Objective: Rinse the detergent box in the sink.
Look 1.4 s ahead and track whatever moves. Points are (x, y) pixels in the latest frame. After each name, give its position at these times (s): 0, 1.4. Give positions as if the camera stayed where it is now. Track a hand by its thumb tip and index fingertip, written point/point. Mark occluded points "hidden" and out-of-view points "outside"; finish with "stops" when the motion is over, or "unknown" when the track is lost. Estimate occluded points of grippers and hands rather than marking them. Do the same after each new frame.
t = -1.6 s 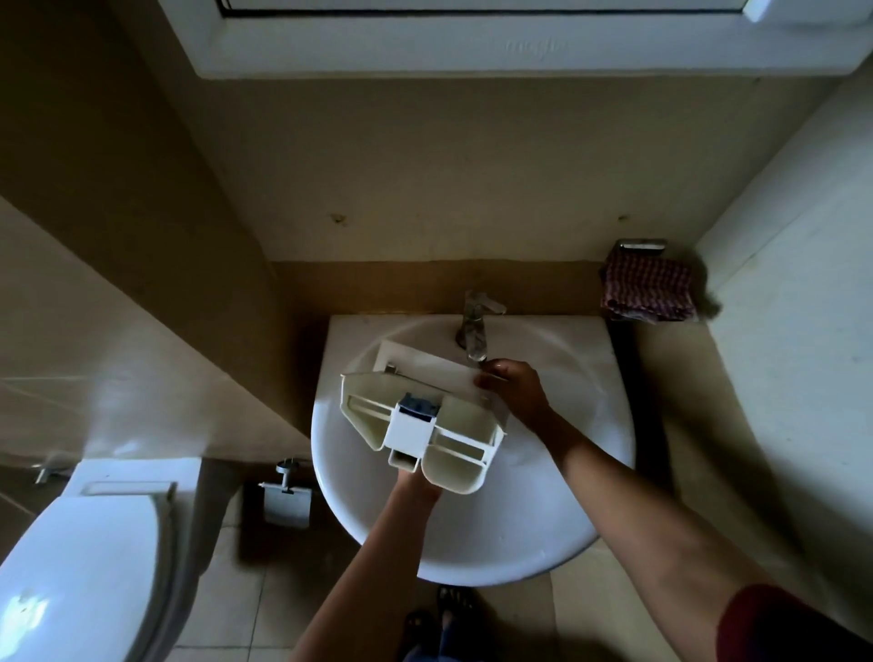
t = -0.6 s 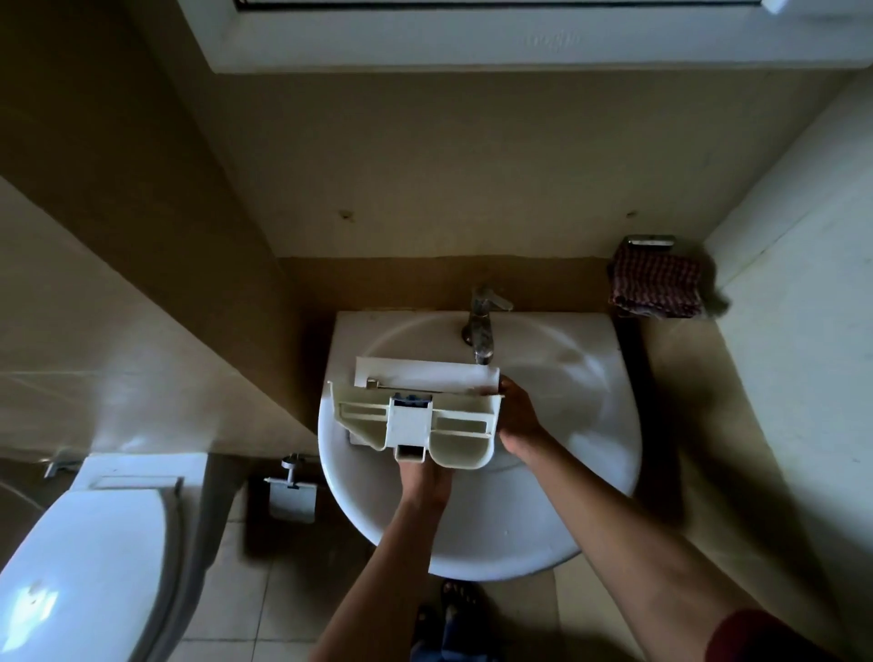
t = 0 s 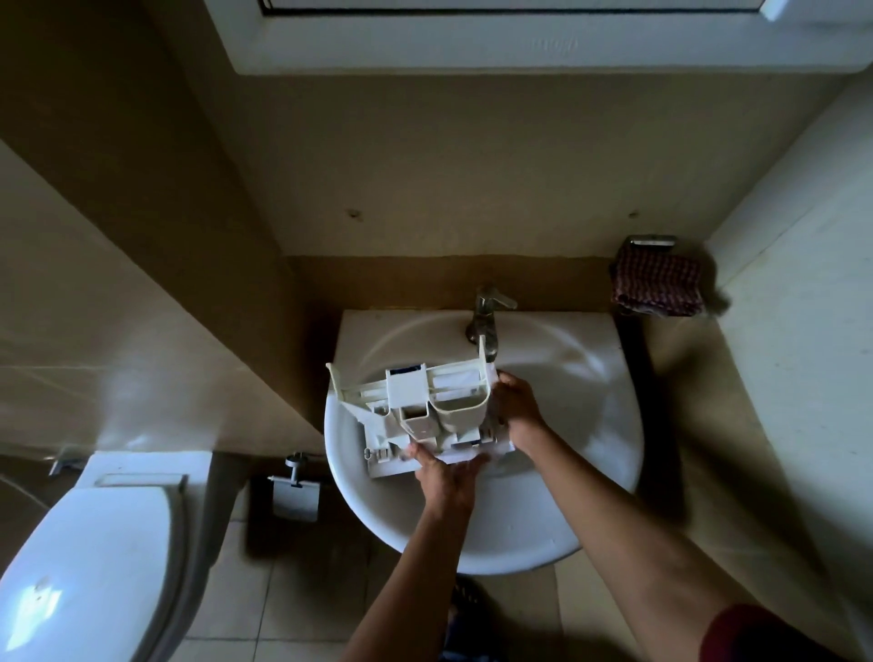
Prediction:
left hand: (420, 437)/(425, 446) (482, 440)/(466, 436)

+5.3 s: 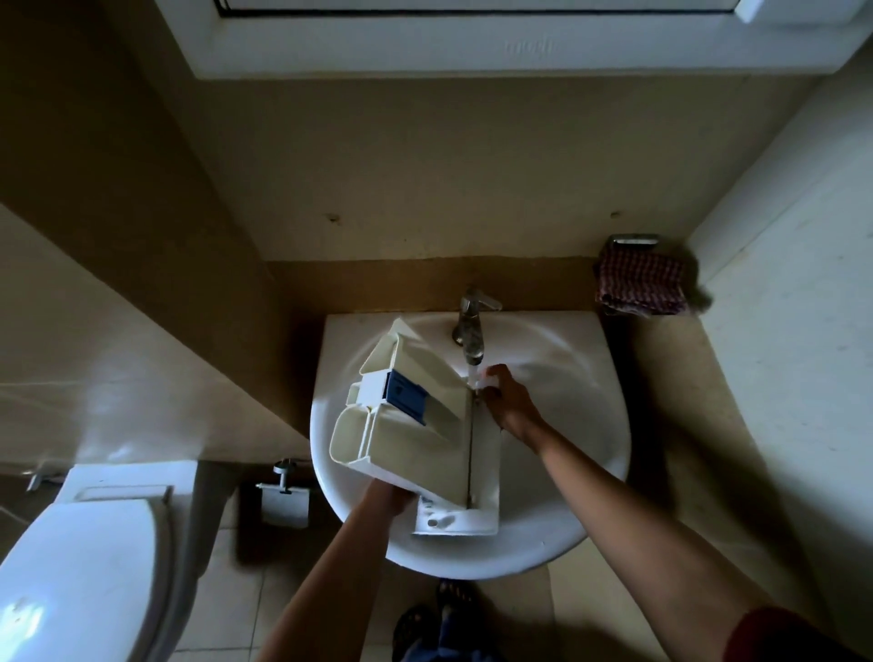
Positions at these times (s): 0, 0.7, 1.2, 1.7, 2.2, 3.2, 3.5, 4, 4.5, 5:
white detergent drawer with blue insert: (420, 430) (416, 404) (419, 409) (442, 435) (460, 446) (442, 460) (431, 457) (453, 456) (455, 440) (461, 436)
left hand: (406, 467)/(418, 460) (364, 428)/(411, 449) (425, 447)/(426, 454) (404, 477)/(411, 486) (406, 429)/(407, 443) (403, 429)/(353, 439) (382, 421)/(360, 423) (412, 397)/(396, 397) (428, 374)/(398, 365) (429, 367)/(436, 374)
right hand: (484, 387)/(484, 377) (505, 394)/(511, 395) (510, 407)/(508, 418) (488, 412)/(510, 425) (513, 430)/(512, 421) (500, 460)/(496, 454) (494, 436)/(523, 431) (491, 374)/(474, 368) (471, 369)/(462, 359) (462, 370)/(454, 368)

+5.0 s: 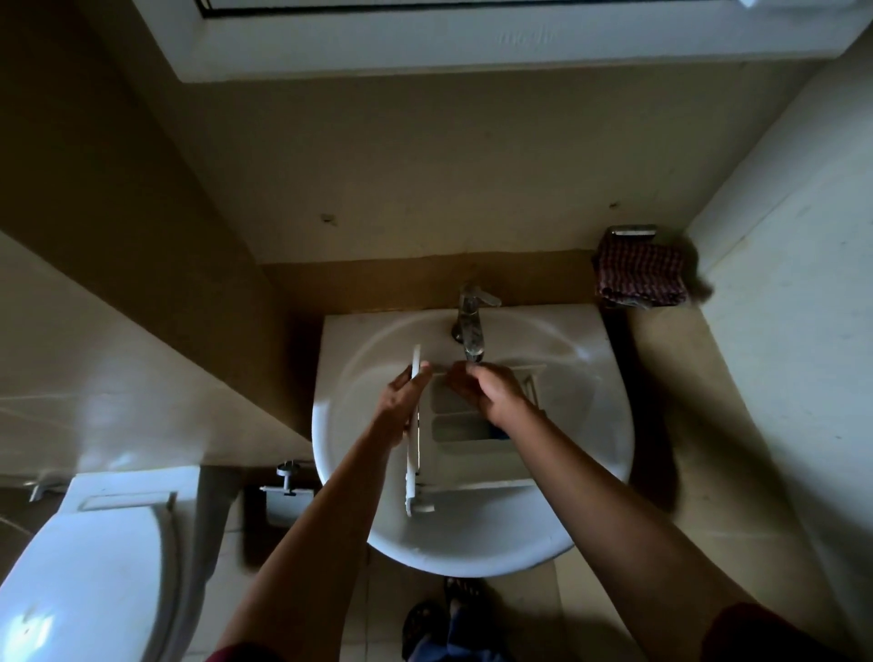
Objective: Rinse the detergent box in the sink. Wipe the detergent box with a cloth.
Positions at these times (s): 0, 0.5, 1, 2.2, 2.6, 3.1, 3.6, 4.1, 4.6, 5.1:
white detergent drawer with blue insert: (464, 434) (469, 434) (472, 432) (390, 428) (361, 413) (351, 404) (357, 400) (380, 409) (384, 445) (357, 408)
left hand: (430, 366)/(436, 373) (434, 367)/(441, 377) (434, 367)/(429, 371) (436, 371)/(382, 320) (448, 385)/(392, 317) (438, 371)/(379, 303) (442, 379)/(390, 301) (439, 356)/(377, 293) (403, 373)/(330, 325) (447, 385)/(379, 277)
right hand: (462, 368)/(455, 366) (427, 415)/(422, 375) (430, 496)/(418, 447) (479, 364)/(470, 387) (492, 361)/(485, 370) (474, 319)/(471, 304) (482, 376)/(480, 371) (542, 333)/(539, 315) (609, 299)/(633, 267) (599, 299)/(622, 281)

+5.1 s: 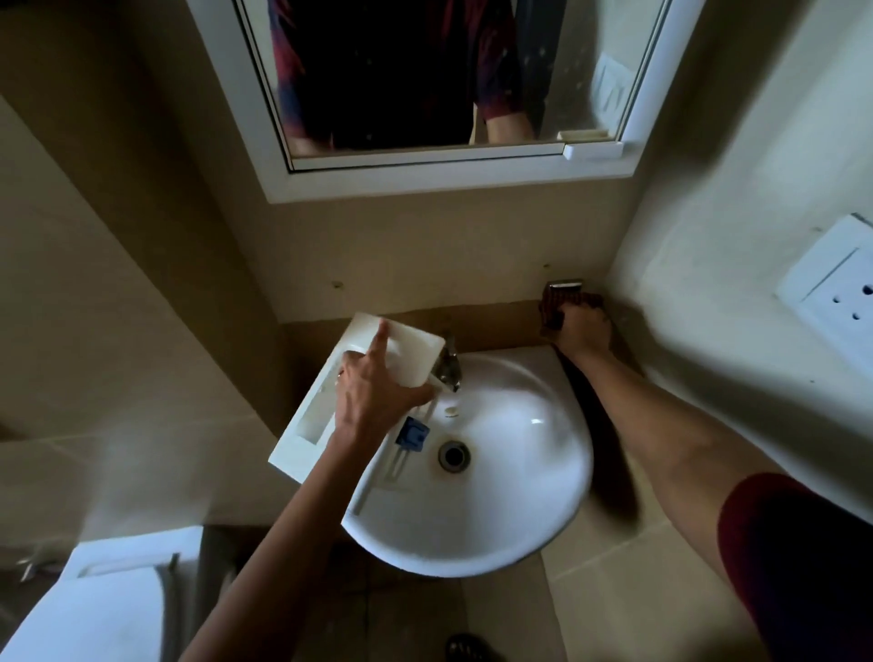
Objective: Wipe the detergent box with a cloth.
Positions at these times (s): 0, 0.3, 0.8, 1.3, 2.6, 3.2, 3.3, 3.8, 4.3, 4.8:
white detergent drawer with blue insert: (366, 410) (377, 397) (381, 395) (383, 416) (380, 447) (351, 436) (355, 435) (364, 426) (320, 515) outside
red checkered cloth: (565, 308) (565, 307) (566, 309) (565, 313) (499, 345) (491, 332) (492, 338) (497, 348) (459, 365) (176, 516)
left hand: (430, 389)/(380, 317) (451, 393)/(409, 318) (456, 394)/(413, 317) (436, 390)/(384, 326) (387, 403)/(329, 387) (410, 483)/(384, 379) (406, 486)/(393, 379) (416, 478)/(403, 369) (281, 473)/(251, 503) outside
right hand: (542, 332)/(559, 319) (546, 321)/(557, 323) (549, 317)/(560, 319) (563, 307)/(576, 304) (498, 328)/(498, 329) (488, 314)/(487, 315) (489, 319)/(487, 319) (497, 327)/(493, 328) (454, 344)/(458, 345) (167, 487)/(175, 483)

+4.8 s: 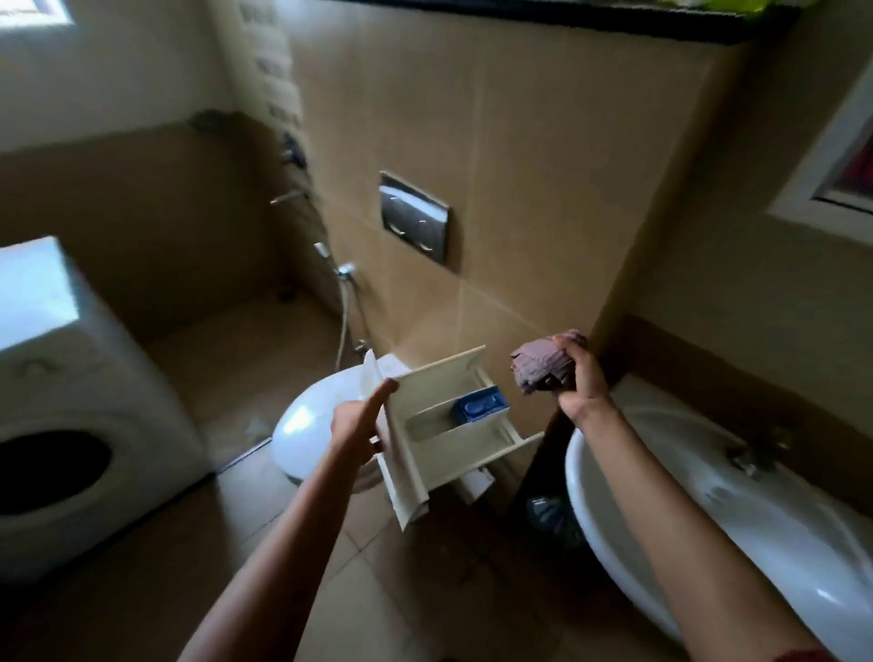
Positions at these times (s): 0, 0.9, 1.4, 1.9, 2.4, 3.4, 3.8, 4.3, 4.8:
white detergent drawer with blue insert: (436, 430) outside outside outside outside outside outside outside outside
red checkered cloth: (546, 363) (90, 357) outside outside outside outside outside outside outside
left hand: (400, 384)/(393, 409) outside outside outside outside outside outside outside outside
right hand: (552, 345)/(564, 345) (93, 333)/(71, 345) outside outside outside outside outside outside outside

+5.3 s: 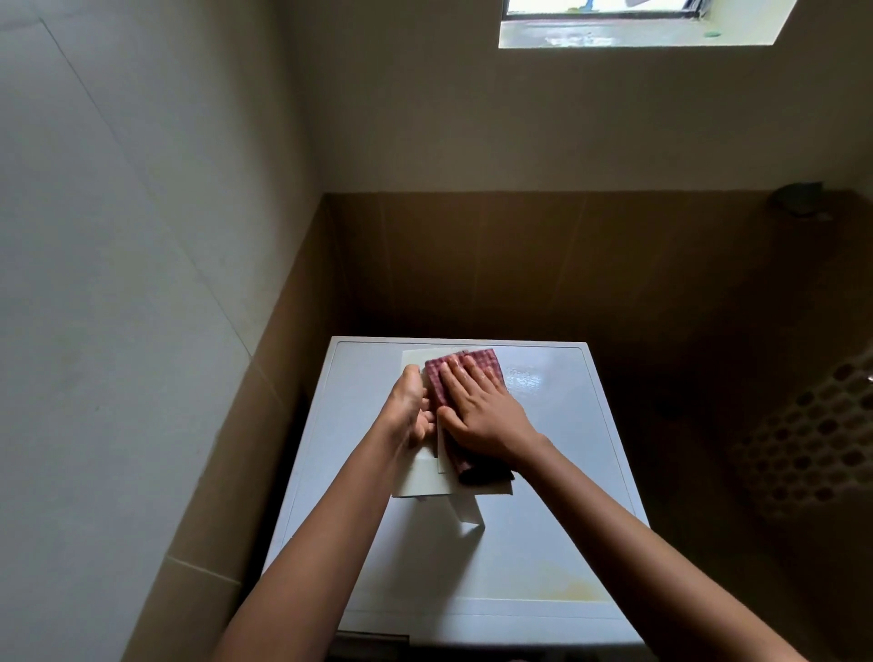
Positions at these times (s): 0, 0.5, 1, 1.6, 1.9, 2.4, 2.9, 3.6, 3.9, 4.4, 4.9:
red checkered cloth: (468, 410) (477, 437) (455, 390) (448, 454) (455, 465) (459, 441) (456, 382) (459, 389) (453, 385) (440, 394) (444, 376)
left hand: (423, 374)/(452, 393) (397, 382)/(394, 386) (396, 385)/(409, 398) (404, 398)/(405, 402) (406, 396)/(403, 401) (377, 387)/(407, 398) (415, 386)/(418, 403) (414, 391)/(414, 403) (396, 390)/(416, 402) (412, 416)/(428, 409) (397, 398)/(423, 406)
right hand: (440, 402)/(443, 359) (452, 428)/(459, 380) (421, 378)/(433, 340) (373, 493)/(410, 406) (407, 488)/(410, 464) (413, 429)/(413, 387) (426, 360)/(432, 331) (482, 376)/(497, 371) (432, 348)/(428, 342) (414, 392)/(411, 358) (423, 353)/(430, 334)

